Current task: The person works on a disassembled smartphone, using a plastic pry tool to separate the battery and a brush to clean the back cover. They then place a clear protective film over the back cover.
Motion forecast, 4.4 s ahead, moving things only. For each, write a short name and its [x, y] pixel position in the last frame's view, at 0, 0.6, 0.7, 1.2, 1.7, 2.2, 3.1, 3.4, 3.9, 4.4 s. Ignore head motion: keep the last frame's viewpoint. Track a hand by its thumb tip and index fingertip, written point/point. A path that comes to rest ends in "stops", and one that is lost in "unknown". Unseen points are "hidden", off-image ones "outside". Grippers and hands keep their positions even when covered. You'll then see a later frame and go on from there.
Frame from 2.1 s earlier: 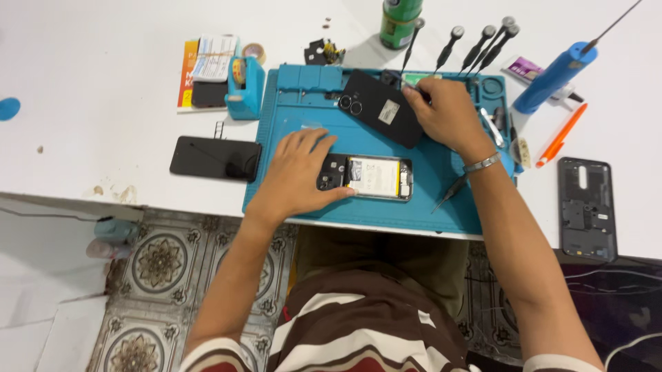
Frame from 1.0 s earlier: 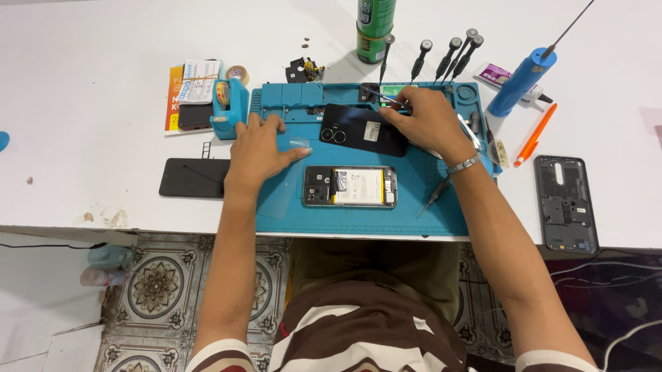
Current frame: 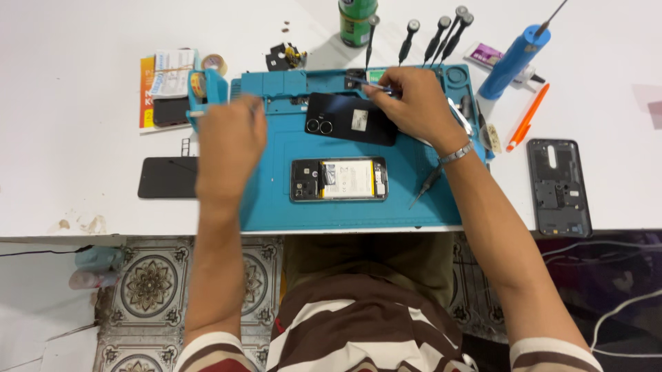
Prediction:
clear protective film: [199, 114] [331, 86] [333, 87] [336, 102] [335, 103] [332, 104] [334, 106] [334, 106] [335, 106] [329, 101]
blue-handled precision knife: [376, 86] [372, 77] [367, 79] [368, 86] [367, 91] [369, 97] [368, 102] [369, 102] [369, 102] [368, 94]
left hand: [262, 105]/[260, 102] [323, 36]/[318, 47] [329, 44]/[334, 55] [322, 51]/[350, 51] [305, 49]/[355, 59] [340, 54]/[356, 54] [351, 85]/[348, 68] [351, 86]/[349, 69] [352, 84]/[350, 70] [345, 75]/[346, 64]
right hand: [367, 88]/[383, 94] [379, 78]/[396, 93] [376, 82]/[392, 94] [374, 86]/[384, 92] [371, 91]/[384, 96] [376, 97]/[393, 96] [377, 104]/[397, 103] [377, 104]/[397, 104] [376, 104]/[398, 104] [372, 98]/[396, 101]

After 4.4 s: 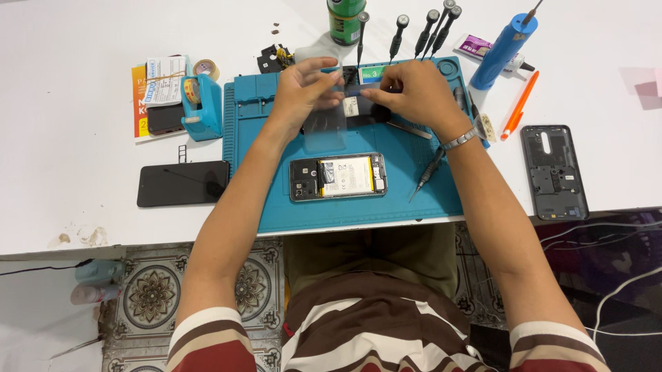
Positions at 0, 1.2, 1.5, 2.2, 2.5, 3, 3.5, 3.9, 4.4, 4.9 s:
clear protective film: [322, 100] [317, 91] [311, 84] [303, 63] [314, 91] [317, 100] [316, 101] [320, 105] [314, 109] [315, 116]
blue-handled precision knife: [360, 91] [358, 91] [356, 96] [351, 96] [357, 77] [356, 76] [356, 78] [356, 80] [355, 71] [349, 76]
left hand: [337, 73]/[337, 62] [330, 67]/[334, 60] [318, 57]/[325, 52] [291, 45]/[273, 15] [306, 56]/[304, 19] [334, 65]/[330, 39] [337, 67]/[329, 37] [344, 73]/[340, 50] [272, 40]/[352, 56] [282, 48]/[358, 67]
right hand: [365, 94]/[388, 97] [363, 95]/[386, 98] [359, 102]/[384, 102] [353, 101]/[377, 101] [361, 81]/[363, 78] [360, 82]/[361, 76] [357, 83]/[358, 76] [355, 84]/[359, 62] [358, 74]/[369, 78] [349, 83]/[364, 87]

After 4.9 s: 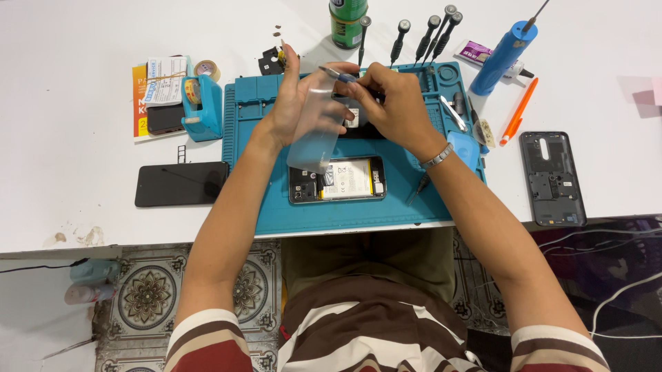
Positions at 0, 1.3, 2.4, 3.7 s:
clear protective film: [316, 119] [309, 115] [304, 119] [292, 110]
blue-handled precision knife: [350, 80] [360, 79] [356, 90] [350, 138]
left hand: [283, 51]/[358, 71] [317, 58]/[307, 57] [323, 71]/[313, 66] [308, 50]/[281, 71]
right hand: [350, 87]/[364, 91] [359, 81]/[372, 86] [358, 93]/[374, 98] [349, 139]/[354, 124]

